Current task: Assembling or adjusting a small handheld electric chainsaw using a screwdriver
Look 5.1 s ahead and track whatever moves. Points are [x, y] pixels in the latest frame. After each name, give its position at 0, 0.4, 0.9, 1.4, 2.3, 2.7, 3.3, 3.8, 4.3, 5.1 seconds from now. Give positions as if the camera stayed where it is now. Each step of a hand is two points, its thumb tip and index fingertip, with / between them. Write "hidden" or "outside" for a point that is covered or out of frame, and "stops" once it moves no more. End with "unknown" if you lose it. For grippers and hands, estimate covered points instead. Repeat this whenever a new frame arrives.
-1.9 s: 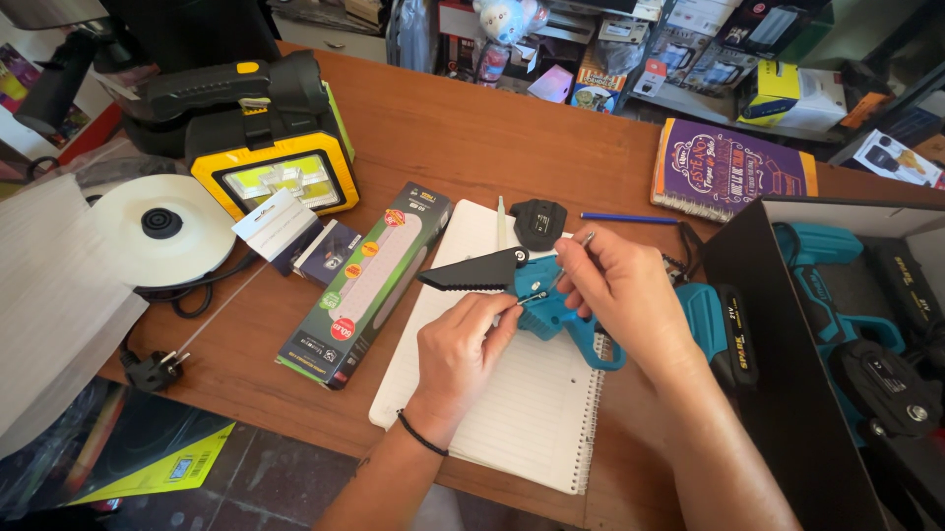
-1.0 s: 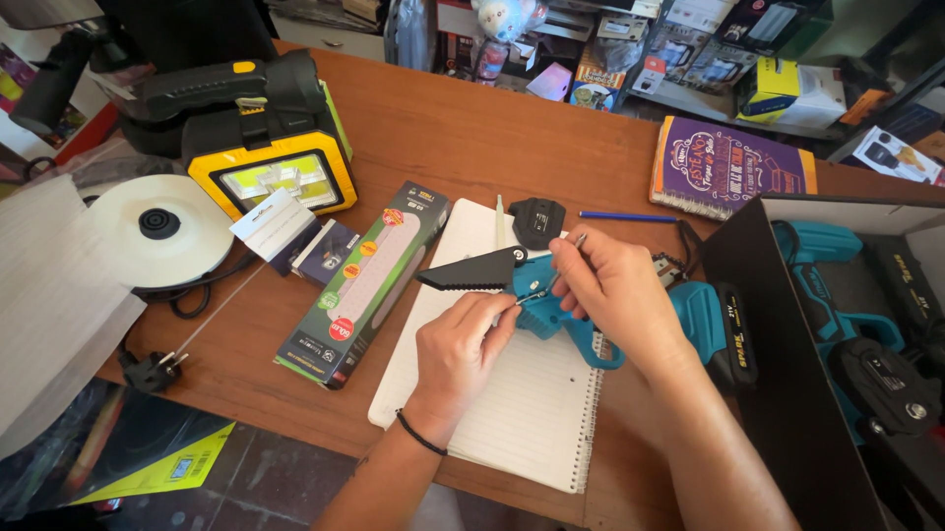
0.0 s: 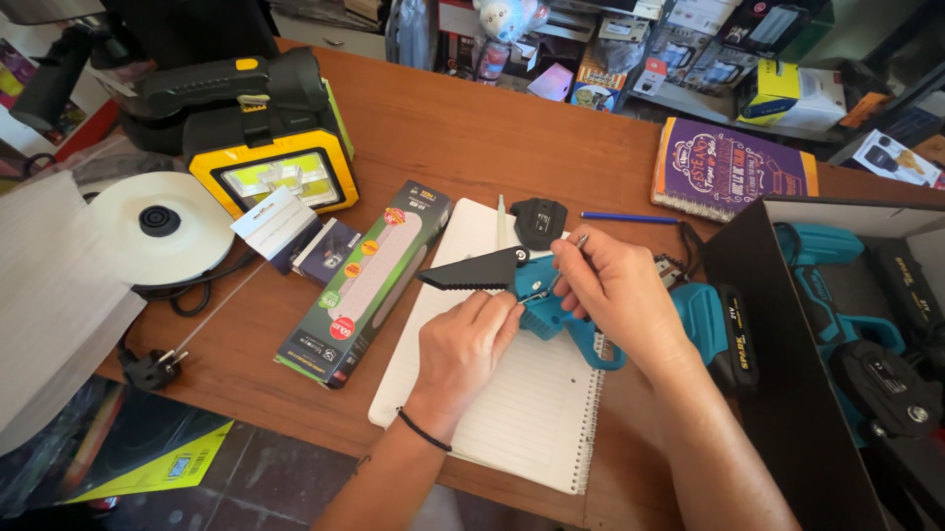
thin metal screwdriver with bent end: [567, 264] [568, 262] [569, 263] [572, 261] [567, 258] [575, 269] [586, 291] [591, 288] [581, 292] [588, 296]
left hand: [517, 304]/[511, 306] [514, 305]/[515, 302] [519, 309]/[513, 303] [515, 305]/[516, 302] [511, 300]/[507, 310] [513, 310]/[513, 302] [517, 300]/[515, 301] [514, 307]/[522, 303] [522, 335]/[526, 330] [518, 328]/[518, 329]
right hand: [556, 245]/[558, 274] [555, 245]/[558, 274] [558, 244]/[559, 273] [567, 240]/[562, 270] [563, 238]/[559, 268] [577, 247]/[568, 275] [604, 272]/[587, 290] [616, 271]/[592, 289] [612, 272]/[585, 294] [606, 277]/[584, 298]

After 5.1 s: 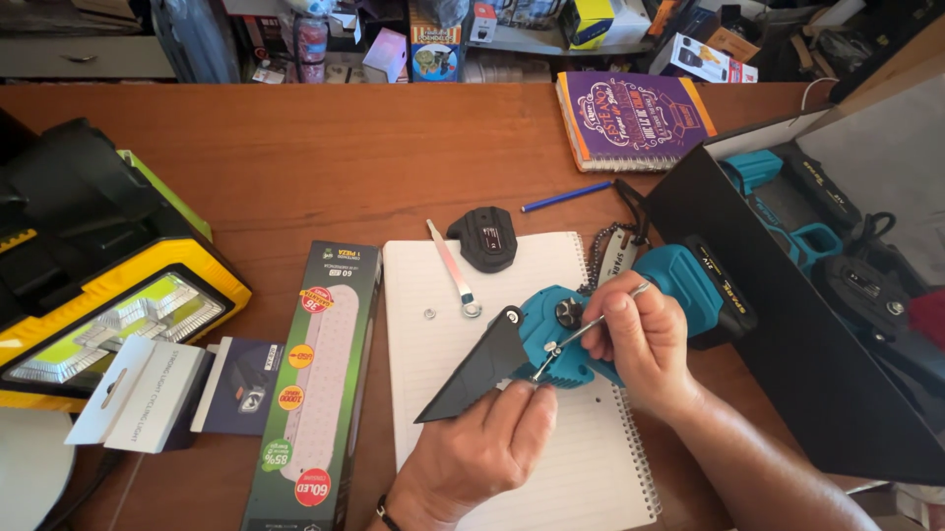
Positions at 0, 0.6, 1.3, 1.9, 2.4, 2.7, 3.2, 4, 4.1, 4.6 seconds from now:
left hand: [550, 395]/[546, 392] [533, 387]/[532, 375] [549, 385]/[533, 377] [552, 393]/[532, 375] [555, 386]/[527, 380] [544, 388]/[529, 385] [554, 383]/[524, 392] [559, 386]/[534, 386] stops

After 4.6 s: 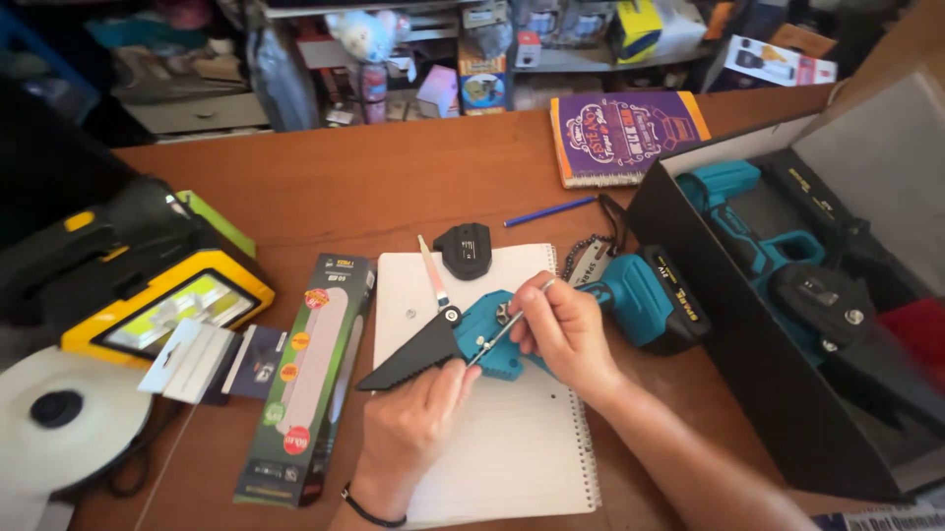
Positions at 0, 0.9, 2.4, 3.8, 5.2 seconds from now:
thin metal screwdriver with bent end: [517, 316] [512, 313] [509, 319] [533, 303] [524, 320]
left hand: [474, 368]/[458, 374] [463, 368]/[463, 356] [444, 374]/[445, 375] [438, 350]/[425, 379] [447, 343]/[436, 345]
right hand: [527, 288]/[517, 316] [524, 283]/[507, 311] [519, 285]/[502, 317] [550, 292]/[515, 303] [540, 316]/[520, 318]

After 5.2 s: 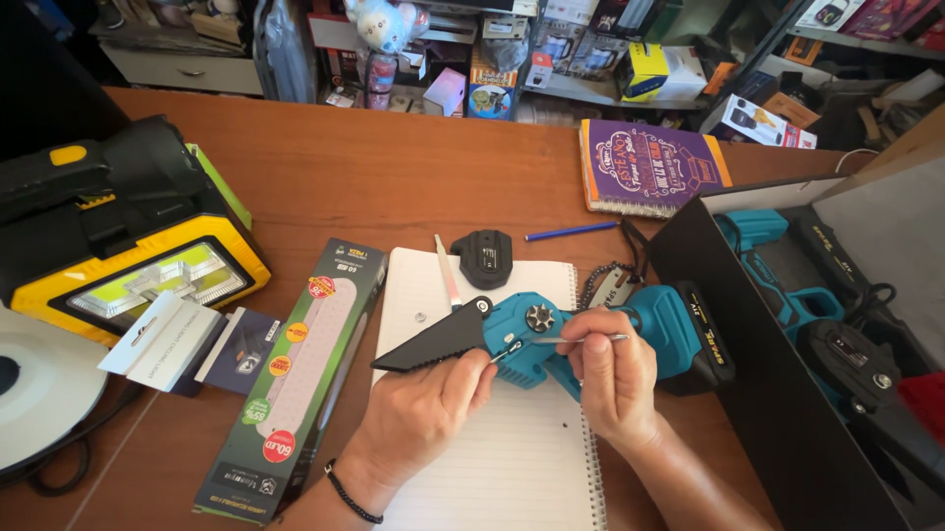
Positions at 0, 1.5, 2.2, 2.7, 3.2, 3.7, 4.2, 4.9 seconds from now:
thin metal screwdriver with bent end: [576, 339] [571, 335] [570, 339] [570, 342] [567, 356] [568, 352] [570, 351] [565, 360]
left hand: [490, 363]/[478, 365] [480, 366]/[484, 362] [477, 364]/[491, 362] [473, 366]/[495, 359] [482, 368]/[494, 360] [476, 366]/[494, 359] stops
right hand: [597, 336]/[569, 337] [589, 328]/[563, 330] [589, 336]/[565, 335] [586, 338]/[563, 339] [584, 355]/[562, 353] [582, 352]/[560, 351] [585, 351]/[563, 349] [574, 360]/[556, 355]

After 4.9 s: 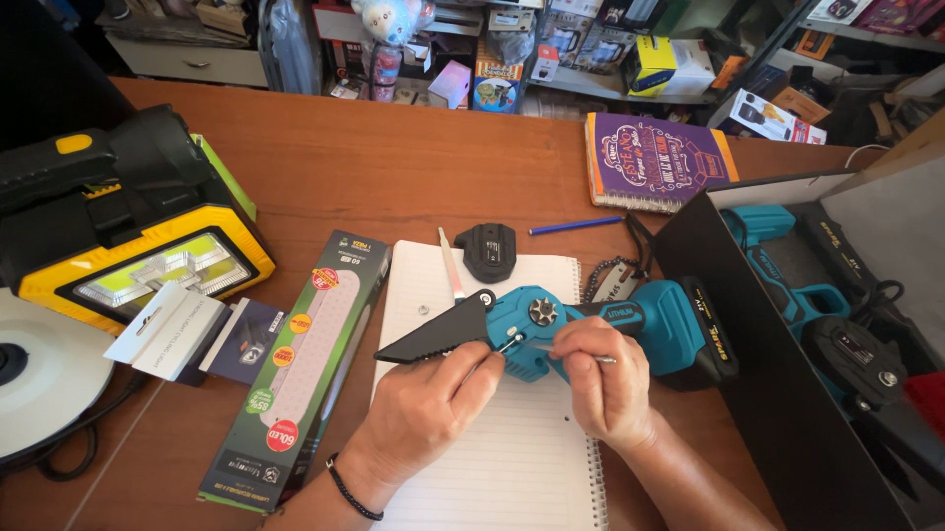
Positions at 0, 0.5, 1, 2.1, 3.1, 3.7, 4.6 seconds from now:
thin metal screwdriver with bent end: [571, 354] [575, 348] [580, 347] [549, 335] [540, 312] [538, 315] [549, 304]
left hand: [475, 356]/[495, 357] [479, 356]/[499, 356] [476, 358]/[498, 354] [499, 356]/[489, 347] [503, 354]/[496, 345] [493, 343]/[484, 359] [487, 345]/[482, 353]
right hand: [581, 353]/[562, 348] [586, 346]/[568, 342] [595, 342]/[574, 343] [528, 343]/[522, 321] [535, 331]/[548, 331] [544, 330]/[559, 335] [547, 334]/[551, 341]

